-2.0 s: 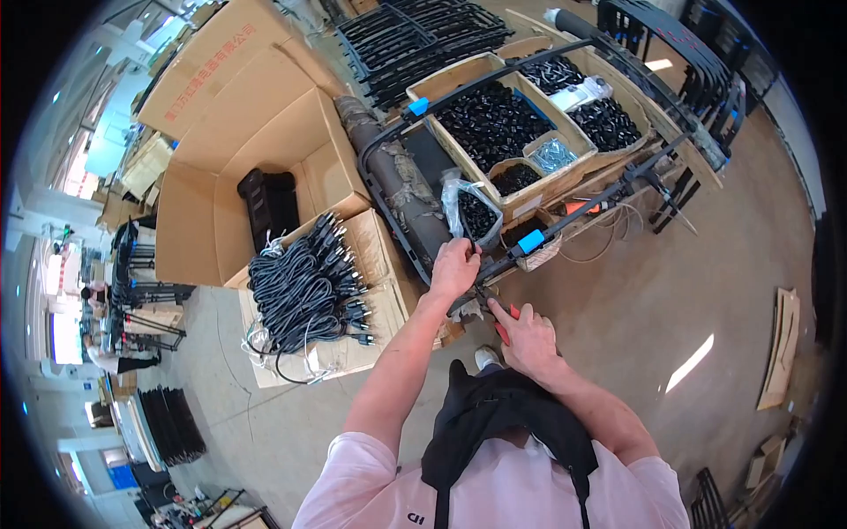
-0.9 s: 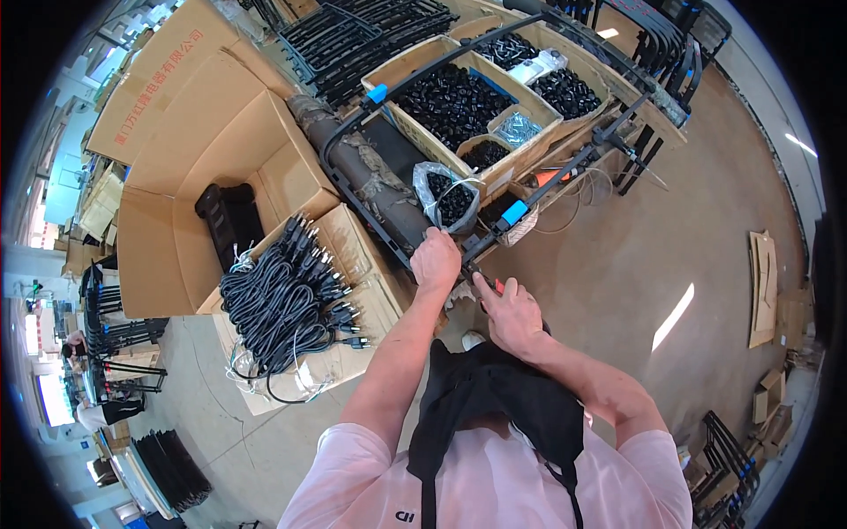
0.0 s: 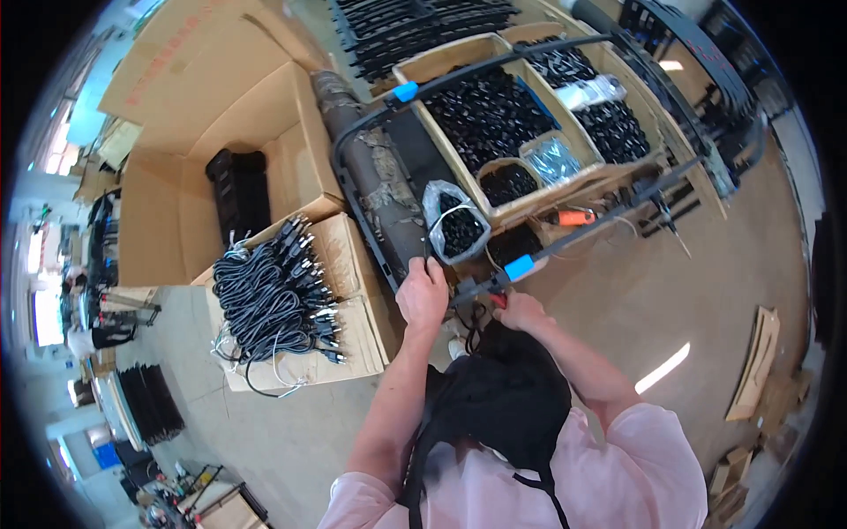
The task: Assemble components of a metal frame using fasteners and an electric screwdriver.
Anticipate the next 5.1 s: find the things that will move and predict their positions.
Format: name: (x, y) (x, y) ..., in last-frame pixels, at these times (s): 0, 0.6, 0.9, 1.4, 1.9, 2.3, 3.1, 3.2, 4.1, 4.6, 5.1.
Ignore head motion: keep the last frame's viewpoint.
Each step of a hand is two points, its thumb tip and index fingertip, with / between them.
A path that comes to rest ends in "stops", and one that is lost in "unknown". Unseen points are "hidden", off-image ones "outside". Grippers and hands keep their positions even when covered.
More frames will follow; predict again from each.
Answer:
red-handled pliers: (496, 300) (484, 285) stops
black vented plastic cover: (234, 196) (234, 196) (234, 196) (237, 198) (211, 180) (181, 165) (441, 201) (416, 205) (399, 217) stops
left hand: (435, 259)/(428, 267) (397, 248)/(380, 244) (273, 222)/(269, 225) (251, 206)/(250, 208) (215, 192)/(209, 198) (170, 200)/(175, 198) (386, 283)/(384, 270) (384, 290)/(389, 273) (408, 282)/(389, 272) (394, 270)/(381, 263) (396, 271)/(386, 260)
right hand: (503, 313)/(510, 304) (487, 307)/(487, 308) (529, 304)/(532, 304) (601, 348)/(603, 349) (625, 298)/(626, 300) (559, 199)/(558, 193) (467, 208)/(468, 205) (438, 209)/(440, 209) (420, 224)/(422, 221) (557, 273)/(558, 253) (571, 264)/(572, 259)

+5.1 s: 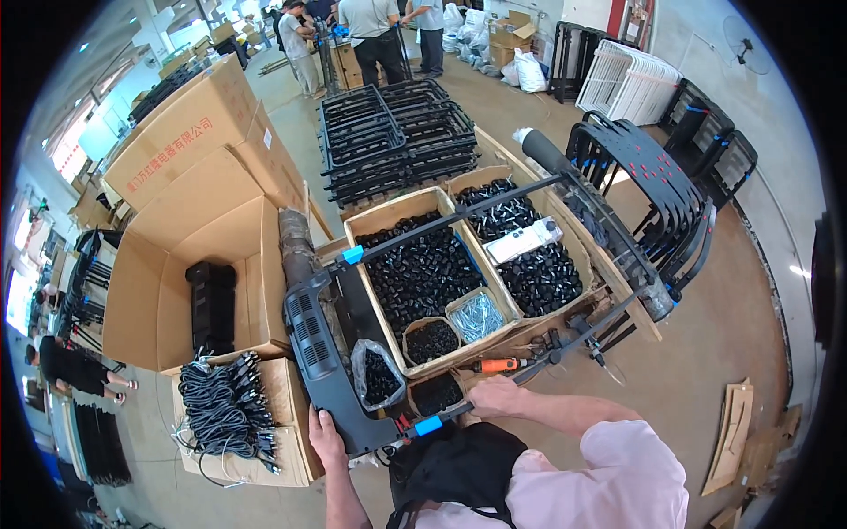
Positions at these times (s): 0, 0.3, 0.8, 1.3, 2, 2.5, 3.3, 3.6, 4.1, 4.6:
orange power screwdriver: (499, 365) (499, 365) (499, 365) (499, 365) (499, 365) (500, 363) (545, 397) (566, 406) (553, 400) (517, 379)
handful of small black screws: hidden hidden hidden hidden hidden hidden (428, 385) (424, 386) (438, 396) (442, 444)
left hand: (321, 412)/(316, 400) (328, 413)/(318, 402) (333, 410)/(319, 399) (334, 410)/(321, 399) (457, 443)/(456, 440) (451, 408)/(442, 391) (434, 380)/(431, 379) (422, 374)/(430, 378) (436, 385)/(443, 381) (442, 429)/(449, 426)
right hand: (476, 413)/(479, 407) (480, 416)/(484, 410) (385, 395)/(391, 380) (374, 404)/(376, 398) (502, 397)/(500, 403) (492, 359)/(493, 364) (532, 398)/(527, 394) (545, 411)/(547, 393) (526, 407)/(528, 376) (493, 393)/(491, 360)

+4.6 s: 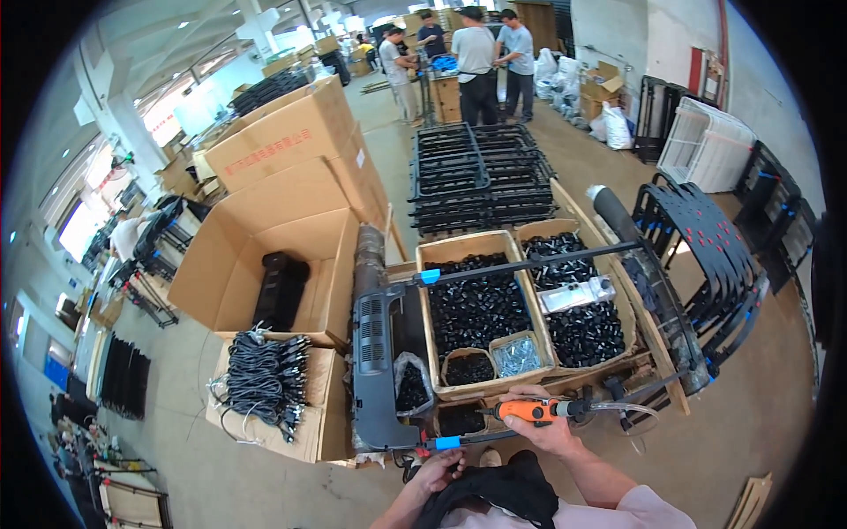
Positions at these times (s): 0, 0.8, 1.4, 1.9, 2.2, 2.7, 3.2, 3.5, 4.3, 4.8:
orange power screwdriver: (529, 411) (457, 386) (374, 356) (352, 339) (351, 339) (350, 334) (356, 326) (356, 330) (341, 344) (343, 345)
handful of small black screws: (453, 467) (425, 416) (393, 392) (395, 381) (398, 379) hidden hidden hidden hidden hidden
left hand: (458, 453)/(464, 453) (413, 394)/(424, 399) (380, 371)/(392, 370) (382, 369)/(392, 367) (385, 367)/(396, 364) (377, 378)/(388, 376) (378, 386)/(367, 375) stops
right hand: (508, 423)/(514, 393) (452, 401)/(457, 368) (387, 375)/(387, 347) (360, 355)/(362, 330) (359, 353)/(360, 330) (358, 350)/(359, 325) (364, 343)/(366, 318) (365, 348)/(368, 323) (353, 362)/(351, 342) (353, 362)/(350, 347)

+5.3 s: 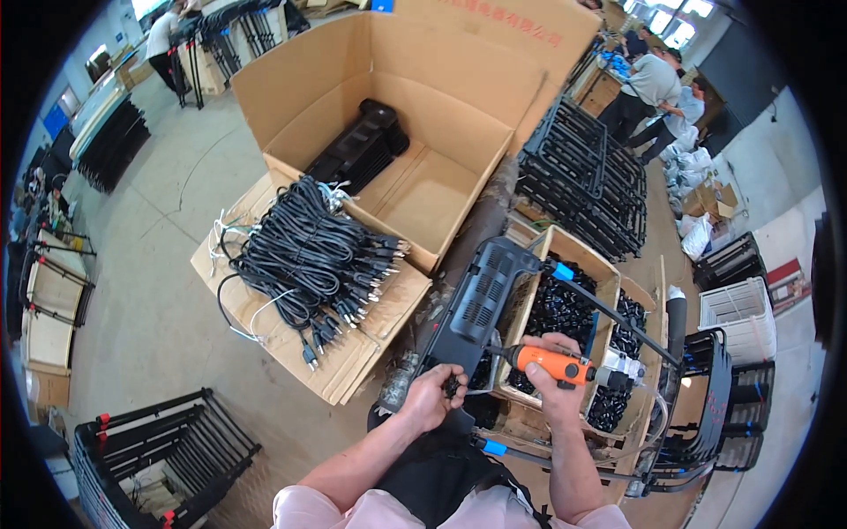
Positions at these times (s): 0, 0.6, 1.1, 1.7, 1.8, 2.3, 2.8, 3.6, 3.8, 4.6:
orange power screwdriver: (552, 365) (578, 449) (559, 468) (534, 470) (532, 470) (525, 473) (517, 464) (496, 460) (495, 460) (490, 465)
handful of small black screws: (451, 385) (473, 437) (462, 447) (459, 445) (457, 447) (458, 469) (448, 465) (432, 458) (435, 455) (433, 447)
left hand: (446, 364)/(457, 372) (486, 418)/(489, 419) (468, 422)/(475, 436) (465, 419)/(473, 429) (464, 423)/(472, 432) (463, 442)/(474, 453) (458, 414)/(463, 401) (444, 437)/(453, 442) (446, 435)/(450, 446) (436, 420)/(447, 427)
right hand: (529, 368)/(547, 338) (558, 452)/(576, 427) (538, 472)/(556, 447) (510, 470)/(529, 447) (508, 472)/(527, 449) (501, 472)/(519, 452) (492, 465)/(506, 443) (474, 461)/(481, 444) (474, 464)/(482, 445) (465, 466)/(475, 441)

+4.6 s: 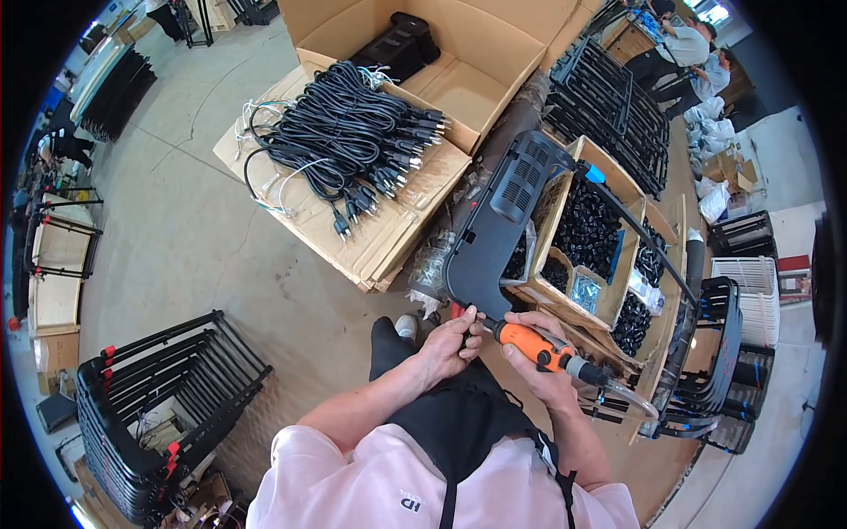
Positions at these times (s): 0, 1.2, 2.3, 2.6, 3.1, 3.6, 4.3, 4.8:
orange power screwdriver: (536, 348) (518, 329) (528, 279) (512, 264) (499, 259) (524, 265) (638, 236) (630, 155)
handful of small black screws: (466, 340) (449, 336) (465, 295) (469, 307) (458, 308) (450, 301) (557, 242) (572, 230)
left hand: (471, 308)/(481, 318) (456, 307)/(468, 319) (459, 265)/(479, 271) (464, 281)/(481, 290) (462, 282)/(476, 293) (455, 269)/(468, 279) (558, 215)/(570, 222) (570, 211)/(580, 217)
right hand: (509, 350)/(521, 319) (490, 333)/(500, 305) (499, 284)/(509, 251) (484, 269)/(491, 238) (471, 266)/(475, 246) (493, 269)/(504, 236) (618, 238)/(627, 211) (614, 155)/(617, 142)

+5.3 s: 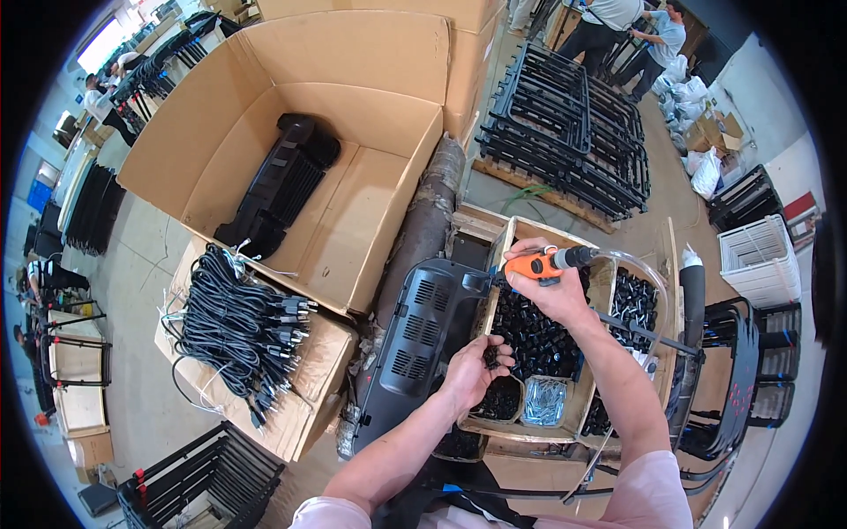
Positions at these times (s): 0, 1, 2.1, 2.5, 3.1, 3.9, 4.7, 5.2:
orange power screwdriver: (536, 266) (528, 262) (542, 293) (521, 251) (490, 240) (498, 276) (471, 280) (433, 264)
handful of small black screws: (491, 356) (485, 347) (487, 318) (491, 312) (483, 338) (456, 320) (442, 315) (456, 354)
left hand: (482, 338)/(500, 341) (483, 321)/(499, 327) (463, 283)/(480, 285) (473, 294)/(493, 293) (475, 312)/(491, 314) (438, 296)/(453, 302) (420, 292)/(437, 290) (442, 336)/(458, 337)
right hand: (510, 279)/(514, 255) (505, 277)/(507, 249) (514, 305)/(522, 268) (494, 262)/(500, 229) (467, 259)/(470, 240) (470, 292)/(471, 252) (444, 297)/(444, 257) (411, 284)/(409, 261)

